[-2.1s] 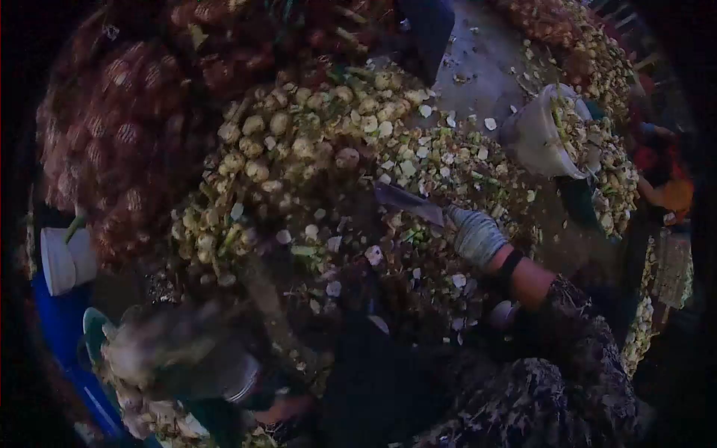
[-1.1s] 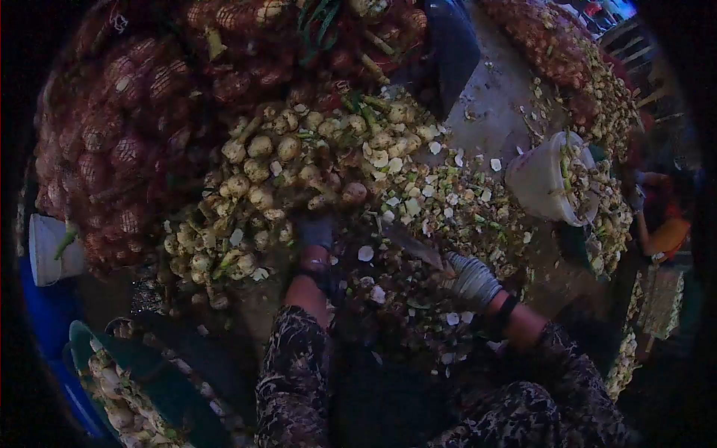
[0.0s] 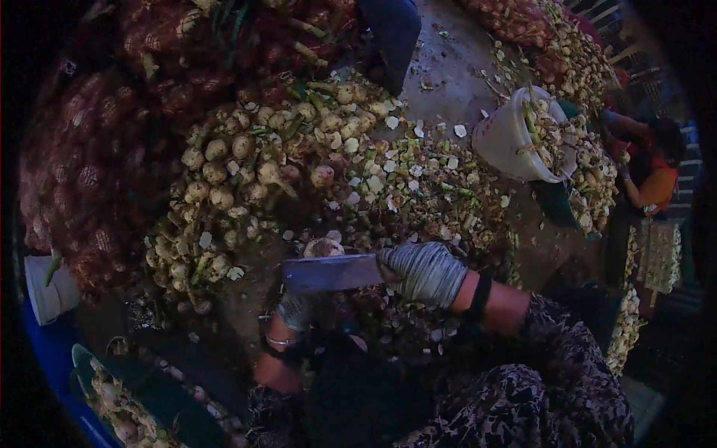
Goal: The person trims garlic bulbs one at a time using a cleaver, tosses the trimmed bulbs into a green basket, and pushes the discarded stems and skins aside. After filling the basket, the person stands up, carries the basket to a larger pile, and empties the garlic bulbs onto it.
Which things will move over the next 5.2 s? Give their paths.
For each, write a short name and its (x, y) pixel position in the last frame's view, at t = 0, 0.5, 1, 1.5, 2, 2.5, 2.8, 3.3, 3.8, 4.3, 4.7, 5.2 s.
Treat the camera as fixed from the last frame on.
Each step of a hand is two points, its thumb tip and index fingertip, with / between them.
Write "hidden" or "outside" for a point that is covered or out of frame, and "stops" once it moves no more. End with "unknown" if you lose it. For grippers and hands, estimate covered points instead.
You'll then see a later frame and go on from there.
steel cleaver: (332, 273) (313, 309) (336, 313) (341, 263) (323, 330) (368, 233) (339, 213) (327, 298) (403, 225) (395, 200) (362, 225) (330, 309)
garlic bulb: (324, 251) (316, 278) (286, 347) (291, 315) (339, 285) (357, 301) (362, 284) (317, 296) (127, 411) hidden hidden hidden
pinkish garlic bulb: (323, 176) (323, 176) (323, 176) (323, 176) (323, 176) (323, 176) (323, 176) (323, 176) (323, 176) (321, 171) (324, 225) (335, 274)
left hand: (335, 270)/(336, 252) (300, 278)/(310, 262) (327, 299)/(338, 274) (342, 307)/(332, 283) (353, 325)/(354, 303) (351, 311)/(345, 284) (362, 293)/(339, 248) (342, 294)/(343, 275) (132, 432)/(129, 433) (330, 185)/(327, 163) (350, 230)/(339, 203) (351, 289)/(343, 260)
right hand: (391, 275)/(389, 263) (380, 301)/(371, 289) (379, 280)/(373, 271) (394, 271)/(386, 259) (379, 303)/(377, 294) (402, 250)/(396, 239) (358, 273)/(355, 262) (388, 296)/(387, 278) (422, 252)/(422, 240) (417, 235)/(422, 220) (409, 246)/(407, 232) (394, 298)/(385, 287)

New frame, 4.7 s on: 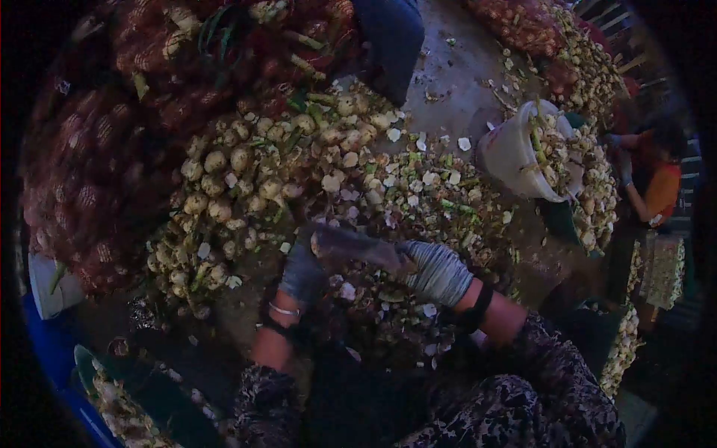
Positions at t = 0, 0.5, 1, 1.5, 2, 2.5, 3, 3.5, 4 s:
steel cleaver: (355, 246) (320, 328) (376, 251) (306, 293) (382, 247) (393, 240) (331, 278) (335, 253) (306, 254)
pinkish garlic bulb: (318, 243) (328, 293) (315, 299) (315, 275) (192, 370) hidden hidden hidden hidden
small garlic bulb: (291, 190) (291, 190) (291, 190) (291, 190) (291, 190) (305, 224) (315, 252) (327, 279) (302, 278)
left hand: (343, 250)/(333, 222) (342, 309)/(336, 279) (335, 312)/(317, 283) (331, 298)/(343, 288) (184, 362)/(191, 333) (315, 235)/(307, 212) (316, 261)/(315, 238) (342, 296)/(332, 264) (307, 306)/(307, 281)
right hand: (401, 269)/(400, 255) (383, 321)/(375, 310) (389, 267)/(394, 254) (347, 314)/(346, 283) (413, 278)/(421, 267) (414, 274)/(423, 262) (380, 290)/(382, 272) (341, 288)/(347, 264) (335, 291)/(338, 271)

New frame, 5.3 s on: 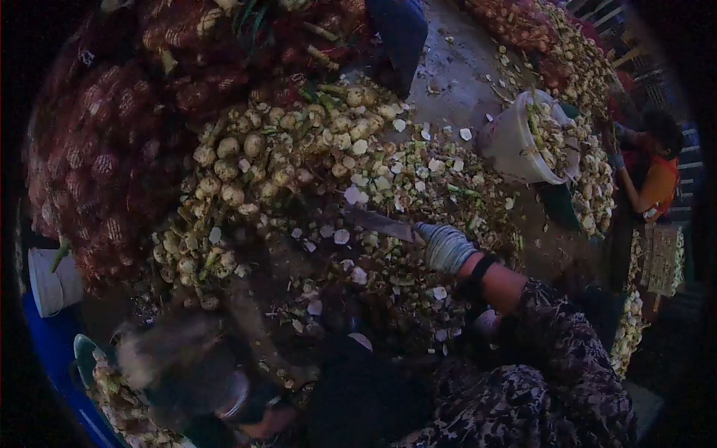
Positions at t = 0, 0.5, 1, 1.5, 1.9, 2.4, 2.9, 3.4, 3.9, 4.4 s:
steel cleaver: (379, 223) (382, 213) (358, 227) (364, 244) (351, 255) (371, 186) (370, 208) (336, 283) (334, 291) (330, 296)
garlic bulb: (282, 176) (280, 170) (298, 214) (315, 243) (332, 275) (342, 262) stops
left hand: (145, 362)/(144, 324) (294, 177)/(279, 162) (304, 230)/(299, 206) (321, 252)/(315, 235) (341, 290)/(341, 267) (341, 270)/(325, 231) (362, 271)/(353, 234) (366, 285)/(360, 256) (366, 283)/(356, 250) (369, 281)/(358, 248)
right hand: (419, 245)/(419, 232) (415, 242)/(418, 227) (413, 247)/(403, 228) (404, 266)/(405, 250) (390, 274)/(391, 258) (367, 243)/(368, 238) (370, 260)/(372, 254) (398, 281)/(395, 268) (402, 293)/(397, 282) (397, 293)/(390, 281)

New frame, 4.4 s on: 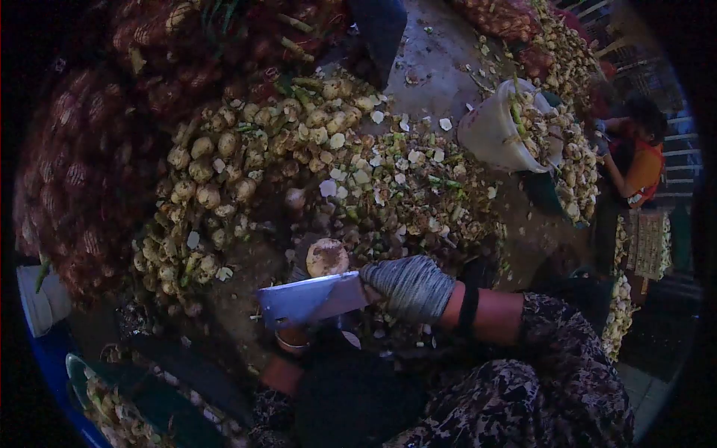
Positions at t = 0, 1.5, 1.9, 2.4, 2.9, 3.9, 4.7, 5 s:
steel cleaver: (313, 298) (379, 211) (324, 249) (343, 227) (338, 204) (338, 292) (370, 229) (383, 225)
pinkish garlic bulb: (296, 198) (291, 193) (308, 230) (344, 258) (342, 248) (347, 262) (121, 357) hidden
left hand: (352, 280)/(339, 247) (309, 205)/(293, 184) (324, 247)/(326, 230) (362, 264)/(347, 231) (350, 264)/(338, 228) (353, 283)/(356, 258) (135, 327)/(110, 323) (192, 187)/(171, 182)
right hand: (382, 292)/(374, 280) (412, 239)/(415, 228) (375, 259)/(376, 242) (360, 253)/(366, 236) (345, 265)/(341, 256) (398, 276)/(394, 268) (407, 249)/(407, 236) (414, 245)/(415, 234)

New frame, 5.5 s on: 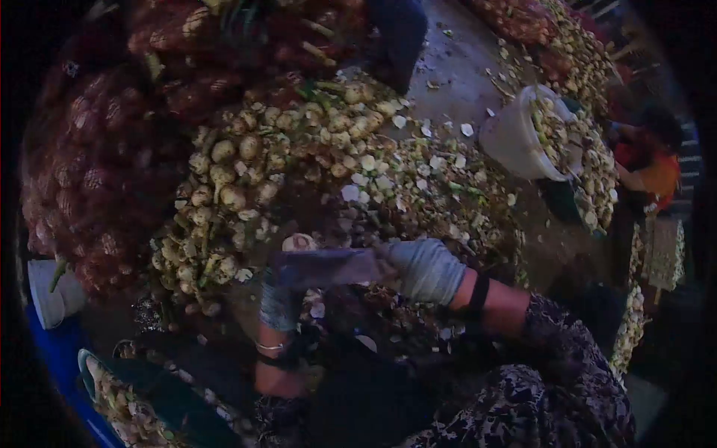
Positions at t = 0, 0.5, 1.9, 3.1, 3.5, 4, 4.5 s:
steel cleaver: (327, 268) (336, 305) (393, 233) (323, 298) (341, 307) (361, 203) (341, 296)
garlic bulb: (299, 245) (330, 275) hidden hidden hidden hidden hidden
garlic bulb: hidden hidden (297, 309) (334, 262) (346, 275) (363, 270) (344, 268)
left hand: (285, 250)/(289, 225) (338, 292)/(343, 270) (308, 313)/(302, 288) (336, 285)/(332, 260) (362, 307)/(348, 272) (373, 287)/(373, 252) (356, 288)/(359, 267)
right hand: (389, 274)/(388, 260) (402, 298)/(393, 284) (423, 260)/(420, 249) (389, 292)/(385, 280) (405, 279)/(398, 268) (369, 270)/(363, 251) (405, 291)/(397, 271)

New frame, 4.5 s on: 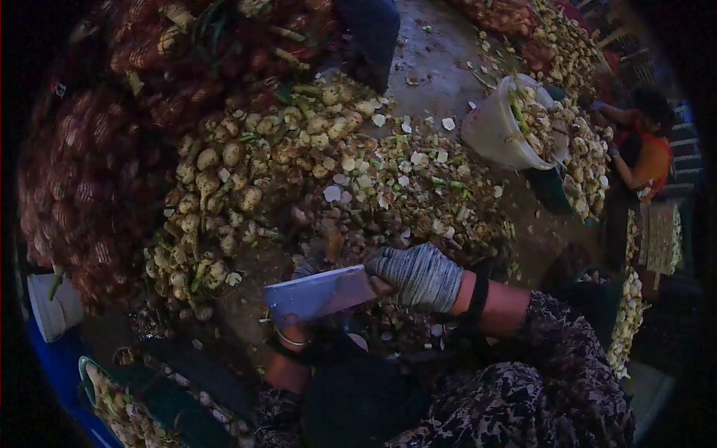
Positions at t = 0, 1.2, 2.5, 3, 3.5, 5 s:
steel cleaver: (319, 293) (324, 257) (324, 293) (314, 293) (352, 231) (360, 179)
garlic bulb: hidden (319, 231) (324, 267) (326, 265) (328, 284) hidden
left hand: (337, 286)/(339, 265) (324, 256)/(318, 232) (346, 295)/(337, 264) (344, 291)/(333, 265) (350, 291)/(332, 258) (335, 266)/(321, 238)
right hand: (382, 286)/(374, 267) (380, 259)/(381, 248) (382, 280)/(375, 270) (380, 279)/(375, 268) (397, 258)/(393, 246) (356, 236)/(355, 228)

